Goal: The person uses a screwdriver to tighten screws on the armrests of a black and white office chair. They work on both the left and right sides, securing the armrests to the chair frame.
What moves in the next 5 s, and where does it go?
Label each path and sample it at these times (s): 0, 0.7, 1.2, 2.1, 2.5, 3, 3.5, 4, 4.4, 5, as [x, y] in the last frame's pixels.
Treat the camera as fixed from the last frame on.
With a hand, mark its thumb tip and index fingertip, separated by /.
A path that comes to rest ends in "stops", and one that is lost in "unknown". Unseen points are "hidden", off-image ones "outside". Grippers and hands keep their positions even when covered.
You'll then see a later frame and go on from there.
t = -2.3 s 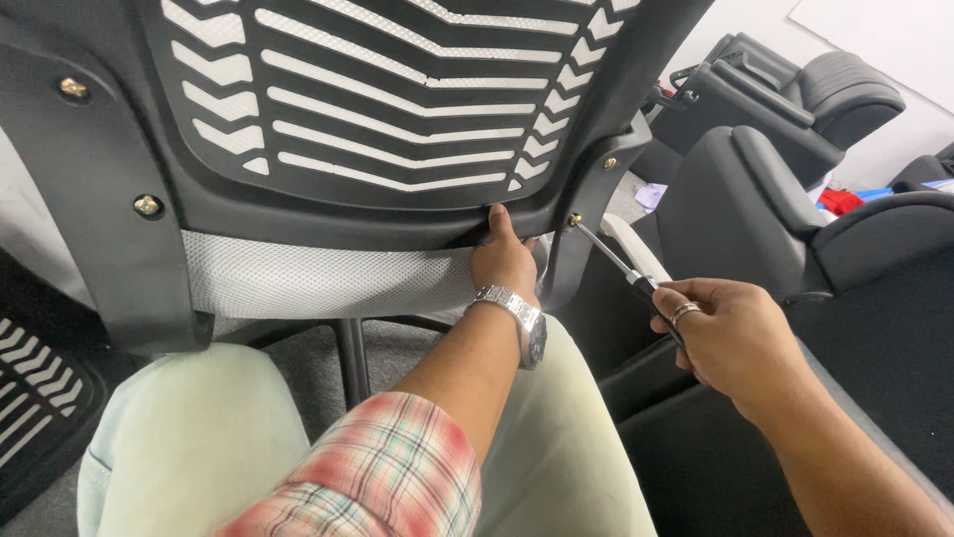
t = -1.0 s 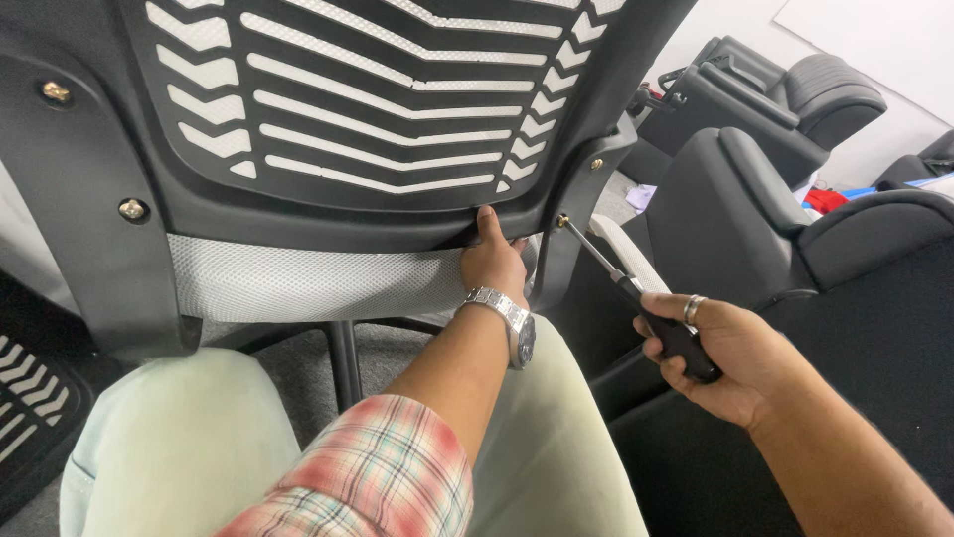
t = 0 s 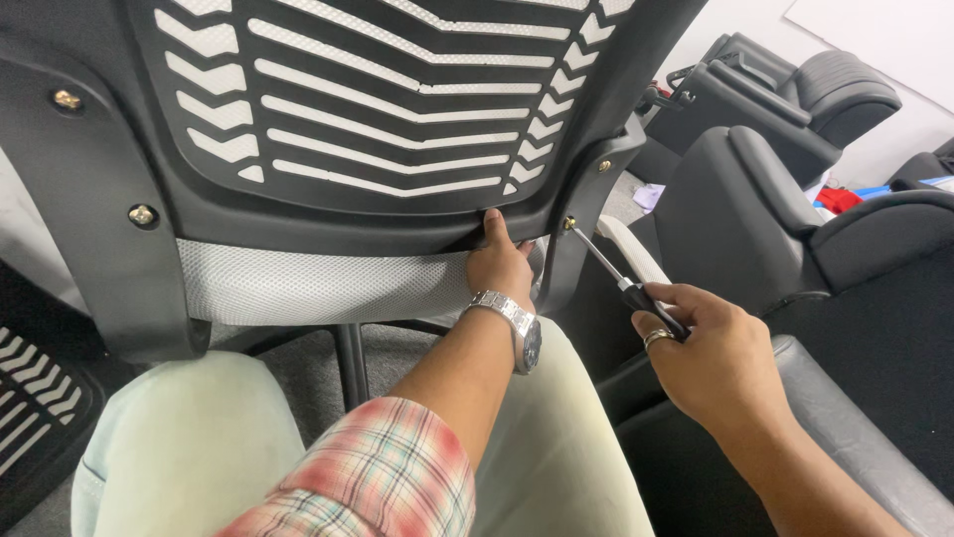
black-handled screwdriver: [634, 292] [636, 293] [650, 302] [648, 303] [647, 306] [645, 303] [641, 307] [641, 307] [648, 302] [691, 279]
left hand: [488, 211]/[504, 239] [488, 208]/[509, 234] [491, 208]/[508, 232] [493, 209]/[512, 235] [494, 209]/[515, 237] [493, 210]/[519, 229] [497, 206]/[525, 231] [492, 211]/[509, 239] [493, 209]/[516, 234] [496, 208]/[525, 251]
right hand: [638, 319]/[657, 299] [645, 312]/[654, 300] [671, 295]/[647, 306] [669, 294]/[650, 302] [668, 298]/[648, 306] [665, 297]/[648, 299] [648, 294]/[642, 299] [650, 295]/[637, 304] [664, 287]/[642, 303] [708, 290]/[688, 270]

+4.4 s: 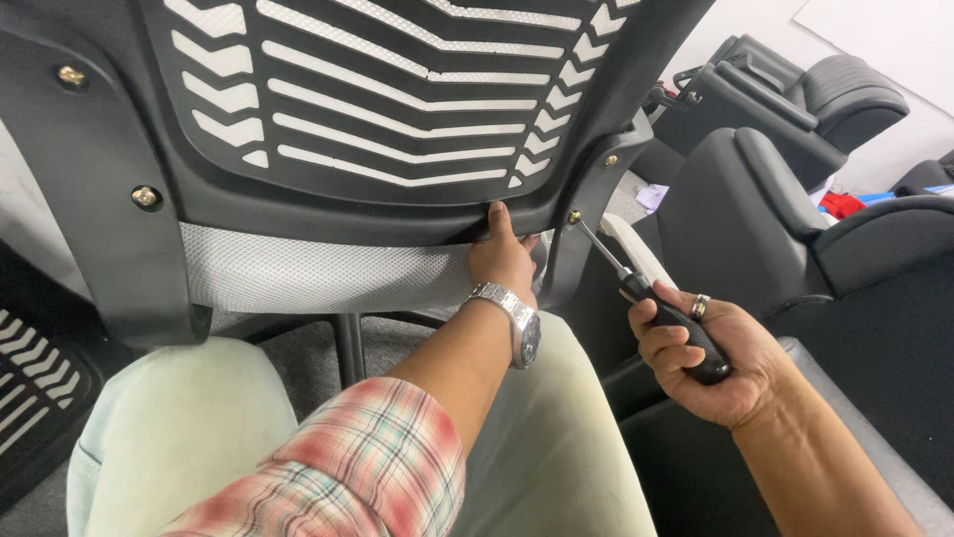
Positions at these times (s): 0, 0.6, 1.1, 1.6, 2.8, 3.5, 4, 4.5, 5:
black-handled screwdriver: [648, 298] [692, 276] [681, 245] [680, 242] [673, 229] [677, 236] [661, 258] [601, 308] [567, 315]
black and white mesh office chair: [371, 197] [382, 197] [377, 196] [378, 197] [377, 194] [372, 193] [387, 198] [391, 201] [394, 196]
left hand: [496, 202]/[518, 228] [500, 201]/[527, 246] [496, 201]/[518, 240] [498, 198]/[526, 235] [495, 200]/[501, 234] [488, 199]/[497, 235] [497, 205]/[513, 235] [466, 207]/[485, 256] [422, 209]/[441, 244]
right hand: [665, 284]/[643, 300] [709, 287]/[689, 268] [702, 249]/[687, 239] [710, 236]/[685, 245] [686, 236]/[677, 234] [701, 227]/[684, 247] [676, 256]/[656, 268] [612, 311]/[599, 313] [579, 321]/[563, 320]

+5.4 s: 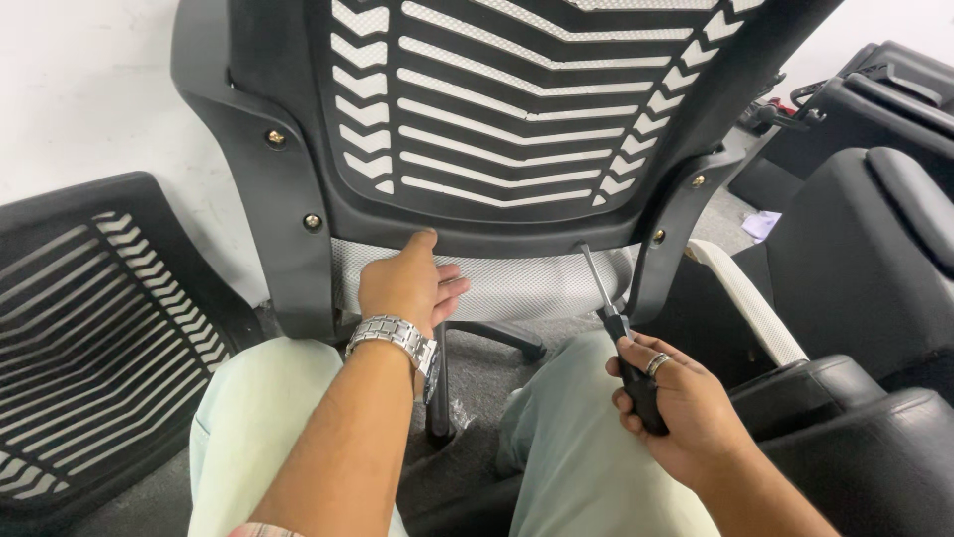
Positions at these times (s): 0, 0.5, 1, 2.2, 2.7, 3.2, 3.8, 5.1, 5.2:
black-handled screwdriver: [620, 334] [617, 341] [620, 347] [683, 249] [688, 251] [684, 245] [603, 304] [567, 359] [572, 362]
black and white mesh office chair: [484, 219] [482, 220] [486, 221] [479, 216] [478, 218] [485, 215] [495, 218] [432, 202] [433, 203]
left hand: [429, 232]/[437, 256] [408, 206]/[413, 221] [414, 216]/[413, 256] [323, 226]/[308, 226] [316, 223]/[282, 225] [302, 209]/[323, 223] [346, 223]/[351, 231] [461, 292]/[458, 274] [464, 292]/[460, 277]
right hand: [629, 340]/[616, 343] [628, 347]/[611, 359] [630, 356]/[606, 357] [650, 248]/[649, 256] [649, 247]/[654, 262] [652, 236]/[657, 261] [594, 304]/[583, 314] [582, 380]/[569, 355] [589, 387]/[579, 359]

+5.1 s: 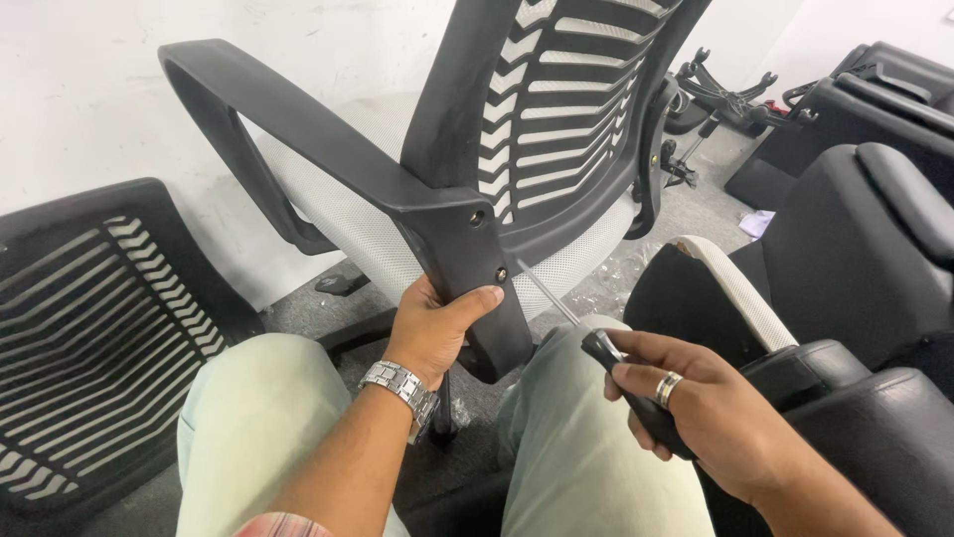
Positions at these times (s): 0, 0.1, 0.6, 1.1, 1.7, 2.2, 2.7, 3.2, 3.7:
black-handled screwdriver: [602, 351] [605, 353] [623, 344] [626, 341] [629, 341] [626, 368] [594, 346] [638, 292] [698, 260]
black and white mesh office chair: [462, 209] [463, 209] [467, 210] [467, 209] [469, 208] [466, 204] [478, 203] [487, 205] [513, 200]
left hand: [496, 293]/[490, 276] [499, 293]/[492, 279] [500, 293]/[495, 276] [502, 292]/[492, 274] [504, 289]/[496, 270] [550, 291]/[516, 269] [558, 297]/[564, 324] [402, 286]/[402, 308] [475, 333]/[462, 307]
right hand: [621, 368]/[601, 347] [627, 375]/[610, 350] [645, 353]/[637, 341] [642, 370]/[645, 340] [638, 365]/[646, 338] [640, 378]/[614, 370] [578, 339]/[556, 344] [625, 290]/[604, 291] [690, 241]/[676, 242]

